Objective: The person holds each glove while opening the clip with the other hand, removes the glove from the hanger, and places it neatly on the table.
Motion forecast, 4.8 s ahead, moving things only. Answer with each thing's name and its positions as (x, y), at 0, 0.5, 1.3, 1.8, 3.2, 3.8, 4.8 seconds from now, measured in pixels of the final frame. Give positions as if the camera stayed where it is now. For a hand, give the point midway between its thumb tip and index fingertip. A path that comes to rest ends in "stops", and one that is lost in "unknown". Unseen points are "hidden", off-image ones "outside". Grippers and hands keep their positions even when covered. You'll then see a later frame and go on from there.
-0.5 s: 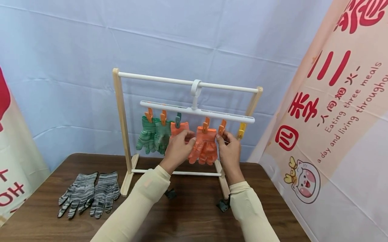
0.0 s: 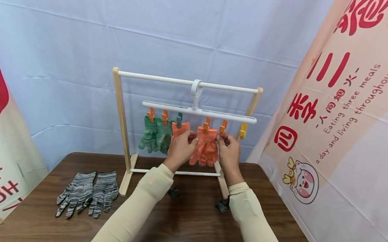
orange knit glove: (205, 147) (206, 148) (203, 149) (202, 149) (197, 153) (188, 154) (170, 165)
left hand: (203, 136) (204, 138) (203, 138) (203, 138) (199, 138) (191, 139) (171, 150)
right hand: (222, 136) (222, 136) (215, 128) (212, 122) stops

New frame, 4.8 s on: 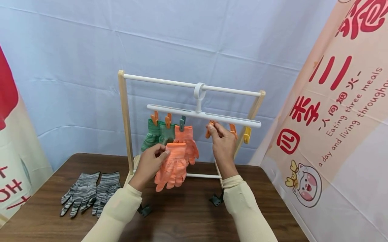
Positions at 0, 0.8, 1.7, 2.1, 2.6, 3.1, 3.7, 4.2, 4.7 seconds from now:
orange knit glove: (173, 166) (165, 177) (162, 198) (165, 201) (159, 202) (151, 205) (146, 210) stops
left hand: (174, 151) (166, 160) (163, 180) (167, 182) (162, 184) (152, 183) (150, 187) (148, 189) (144, 192)

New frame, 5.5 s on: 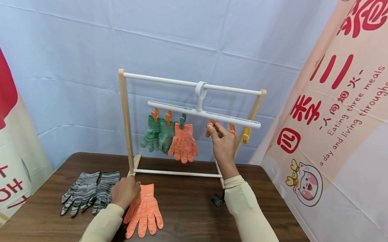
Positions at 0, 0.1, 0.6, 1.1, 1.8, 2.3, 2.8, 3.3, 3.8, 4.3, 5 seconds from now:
orange knit glove: (183, 143) (183, 143) (183, 143) (183, 143) (188, 142) (188, 144) (190, 146) (187, 146) (186, 148) (187, 149) (184, 153)
left hand: (144, 186) (146, 180) (170, 147) (179, 136) (182, 134) (184, 135) (186, 137) (186, 137) (185, 138) (185, 134) (186, 138)
right hand: (214, 123) (215, 123) (214, 123) (215, 123) (216, 128) (213, 134) (206, 134) (197, 127) (192, 120) stops

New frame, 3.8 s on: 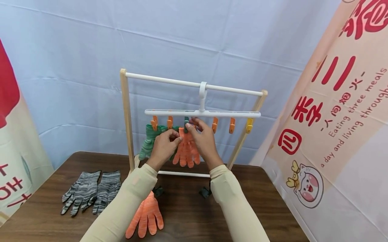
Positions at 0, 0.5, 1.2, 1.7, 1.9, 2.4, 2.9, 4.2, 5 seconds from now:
orange knit glove: (187, 148) (188, 150) (186, 153) (181, 156) (180, 158) (181, 163) (182, 169) (184, 182) (184, 190)
left hand: (186, 138) (186, 135) (187, 138) (185, 140) (184, 142) (183, 147) (184, 153) (186, 165) (186, 171)

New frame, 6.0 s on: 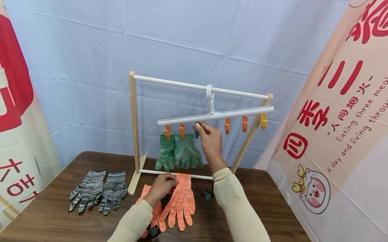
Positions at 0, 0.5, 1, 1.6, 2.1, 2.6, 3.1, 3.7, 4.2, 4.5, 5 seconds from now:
left hand: (182, 180) (178, 186) (175, 188) (177, 177) (178, 149) (180, 144) (180, 143) (180, 143) (180, 143) stops
right hand: (200, 124) (200, 124) (200, 125) (200, 124) (199, 124) (200, 124) (199, 126) (195, 137) (191, 134) (188, 129) (186, 124)

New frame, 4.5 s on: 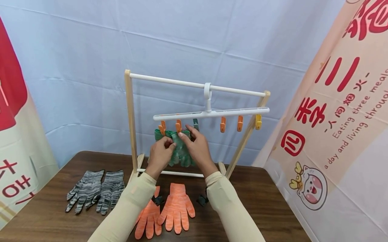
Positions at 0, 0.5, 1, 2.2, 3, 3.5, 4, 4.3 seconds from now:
green coated glove: (180, 150) (180, 151) (181, 152) (183, 162) (192, 179) (195, 186) (201, 196) (204, 200)
left hand: (180, 143) (181, 144) (182, 144) (181, 150) (190, 167) (193, 173) (199, 180) (202, 181)

